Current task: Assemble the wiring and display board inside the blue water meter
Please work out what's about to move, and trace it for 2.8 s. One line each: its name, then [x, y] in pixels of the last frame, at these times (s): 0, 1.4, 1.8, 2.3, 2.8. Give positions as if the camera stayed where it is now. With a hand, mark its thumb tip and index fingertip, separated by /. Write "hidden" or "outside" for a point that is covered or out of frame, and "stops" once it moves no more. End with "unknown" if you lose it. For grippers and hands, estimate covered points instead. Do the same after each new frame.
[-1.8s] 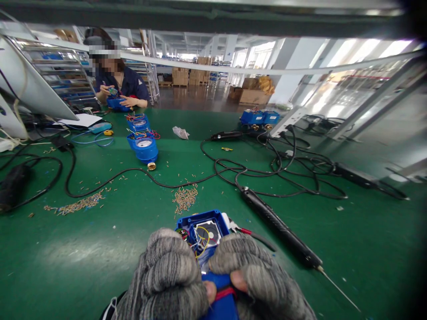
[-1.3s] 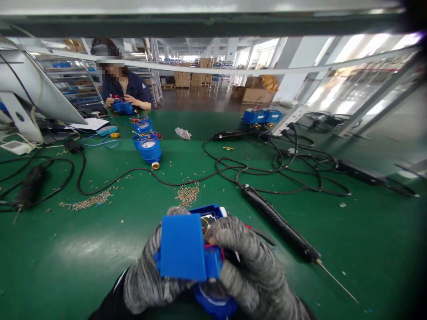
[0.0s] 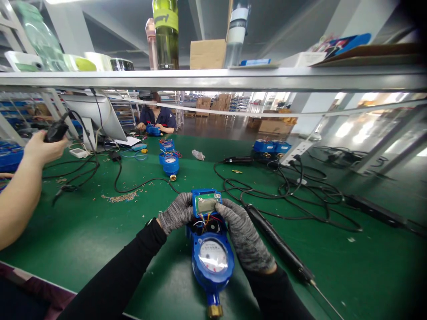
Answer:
left hand: [211, 212]/[217, 203] [194, 215]/[199, 219] [201, 209]/[210, 210] [198, 216]/[207, 215] [200, 220]/[209, 218]
right hand: [222, 204]/[213, 207] [217, 220]/[212, 211] [227, 226]/[219, 214] [228, 233]/[221, 218] [220, 220]/[215, 216]

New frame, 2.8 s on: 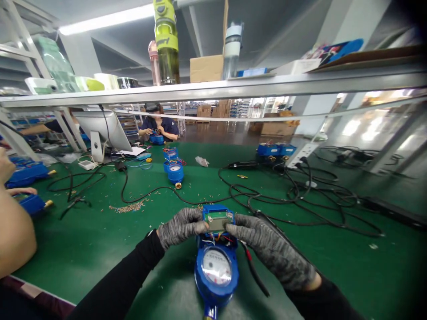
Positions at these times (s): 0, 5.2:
left hand: [209, 229]/[218, 228] [181, 206]/[182, 221]

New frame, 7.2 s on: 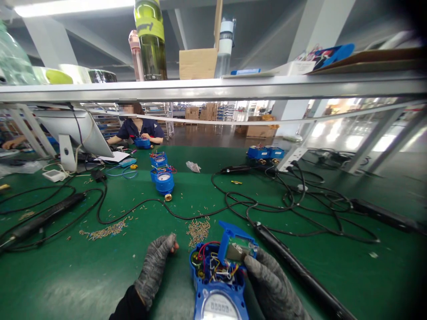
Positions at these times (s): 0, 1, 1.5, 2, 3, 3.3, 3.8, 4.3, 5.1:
display board in blue holder: [238, 245] [238, 246] [237, 245] [236, 246] [238, 251] [239, 250] [232, 246] [217, 230] [221, 234]
blue water meter body: [219, 288] [219, 288] [219, 288] [219, 288] [219, 288] [219, 288] [219, 288] [214, 300] [221, 308]
left hand: [175, 236]/[175, 250] [173, 234]/[174, 251] [173, 232]/[173, 249] [175, 233]/[176, 248] [180, 237]/[179, 251] [180, 237]/[179, 251] [172, 233]/[176, 237] [207, 250]/[204, 253] [214, 253]/[212, 242]
right hand: [250, 257]/[238, 243] [249, 258]/[238, 241] [249, 271]/[241, 248] [253, 284]/[252, 263] [252, 264]/[240, 250] [252, 264]/[240, 247] [243, 255]/[229, 238] [226, 237]/[216, 236] [230, 240]/[221, 231]

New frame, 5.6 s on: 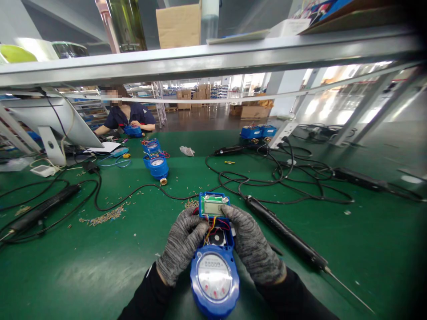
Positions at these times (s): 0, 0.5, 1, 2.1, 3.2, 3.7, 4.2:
blue water meter body: [214, 267] [214, 266] [214, 266] [211, 258] [210, 258] stops
left hand: [209, 225]/[213, 224] [196, 224]/[193, 221] [199, 221]/[196, 232] [204, 219]/[200, 220] [205, 221]/[207, 221] [204, 221]/[201, 223] [203, 222]/[206, 222]
right hand: [226, 213]/[222, 211] [225, 207]/[217, 211] [225, 209]/[217, 214] [221, 208]/[215, 205] [221, 208]/[215, 204] stops

